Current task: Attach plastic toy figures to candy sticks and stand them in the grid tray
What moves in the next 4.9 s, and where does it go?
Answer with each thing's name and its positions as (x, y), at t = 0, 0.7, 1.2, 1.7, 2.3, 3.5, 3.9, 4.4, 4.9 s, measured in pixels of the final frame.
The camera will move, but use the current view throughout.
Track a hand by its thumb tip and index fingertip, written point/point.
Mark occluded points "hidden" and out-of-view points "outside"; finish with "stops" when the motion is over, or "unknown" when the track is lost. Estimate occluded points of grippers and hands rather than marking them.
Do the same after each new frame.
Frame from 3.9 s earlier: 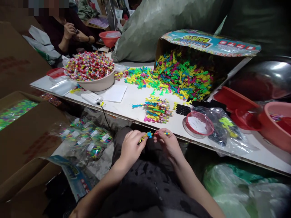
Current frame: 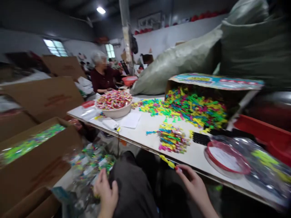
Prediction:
yellow toy figure: (167, 162) (171, 129) hidden hidden hidden hidden hidden hidden hidden
candy stick with red cap: (181, 172) (182, 130) hidden hidden hidden hidden hidden hidden hidden
green toy figure: hidden hidden hidden hidden (125, 128) (143, 124) (162, 131) (162, 132) (163, 135)
candy stick with red cap: hidden hidden hidden hidden hidden (156, 124) (177, 133) (178, 136) (181, 140)
left hand: (115, 181)/(105, 169) (103, 190)/(100, 174) (109, 184)/(108, 169) (119, 149)/(112, 140) (127, 125)/(128, 125) (145, 124)/(144, 124) (164, 132)/(162, 131) (166, 132)/(164, 131) (168, 136)/(165, 136)
right hand: (179, 172)/(178, 168) (178, 128)/(177, 129) (172, 120)/(169, 119) (157, 112)/(158, 112) (125, 103)/(126, 102) (156, 127)/(158, 126) (174, 135)/(179, 130) (173, 137)/(178, 132) (174, 141)/(177, 137)

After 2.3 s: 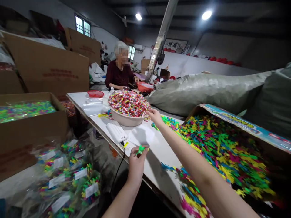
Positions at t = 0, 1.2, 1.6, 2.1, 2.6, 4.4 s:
green toy figure: (141, 150) (191, 172) (229, 203) (227, 204) (226, 211) (213, 217)
candy stick with red cap: hidden (214, 182) outside outside outside outside
left hand: (146, 148)/(145, 147) (199, 177)/(189, 170) (241, 214)/(227, 201) (243, 215)/(226, 202) outside/(227, 212) outside
right hand: (146, 112)/(146, 111) (216, 189)/(216, 187) outside/(262, 217) outside outside outside

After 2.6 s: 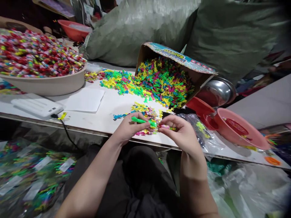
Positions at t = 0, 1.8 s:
green toy figure: (144, 122) (140, 130)
candy stick with red cap: (167, 127) (163, 136)
left hand: (152, 124)/(146, 122) (148, 135)/(144, 134)
right hand: (159, 129)/(161, 123) (157, 137)/(157, 136)

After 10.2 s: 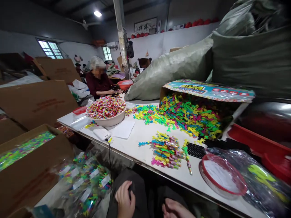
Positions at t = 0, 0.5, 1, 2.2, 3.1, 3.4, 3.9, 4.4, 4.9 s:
green toy figure: (186, 148) (186, 148) (186, 148) (164, 141) hidden hidden hidden hidden hidden
candy stick with red cap: (189, 166) (189, 166) (185, 160) (160, 153) (162, 156) stops
bunch of candy sticks with toy figures: (166, 151) (166, 151) (166, 149) (151, 138) (148, 139) stops
left hand: (129, 192)/(131, 184) (130, 191)/(130, 183) (164, 169)/(162, 153) (149, 144)/(145, 134) (141, 138)/(134, 132) (140, 138)/(133, 131) stops

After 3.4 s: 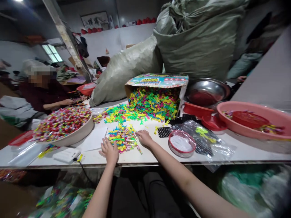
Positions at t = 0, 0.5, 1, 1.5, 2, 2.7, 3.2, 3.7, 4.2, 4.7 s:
green toy figure: hidden hidden hidden hidden hidden hidden (154, 132) (161, 134) (152, 130) (148, 127)
candy stick with red cap: (139, 149) (139, 149) (139, 149) (139, 149) (139, 149) (139, 147) (154, 147) (154, 141) (150, 136) (148, 134)
black grid tray: (164, 132) (164, 132) (164, 132) (164, 134) (149, 147) (145, 146) (145, 146) (148, 146) (144, 144) (145, 144)
left hand: (114, 141)/(106, 137) (112, 142)/(104, 138) (112, 142)/(104, 140) (113, 143)/(106, 139) (113, 143)/(105, 139) (113, 143)/(105, 139) (122, 144)/(116, 137) (149, 150)/(148, 142) (146, 148)/(142, 142) (147, 149)/(142, 143)
right hand: (139, 135)/(135, 134) (182, 145)/(178, 140) (204, 145)/(202, 144) (156, 147)/(159, 140) (153, 154)/(153, 151) (140, 151)/(140, 147) (151, 146)/(153, 142) (152, 142)/(154, 140) (148, 132)/(149, 132) (146, 134)/(147, 135)

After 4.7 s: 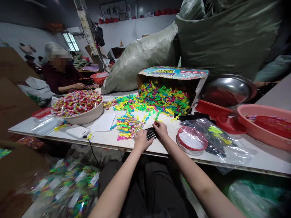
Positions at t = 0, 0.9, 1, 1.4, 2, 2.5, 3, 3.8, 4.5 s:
candy stick with blue figure: hidden hidden hidden hidden (147, 121) (149, 120) (150, 120) (152, 120) (153, 119)
left hand: (153, 138)/(148, 132) (151, 137)/(148, 131) (149, 133)/(147, 129) (144, 122)/(145, 123) (151, 124)/(150, 125) (152, 123)/(150, 122) (153, 124)/(152, 124) stops

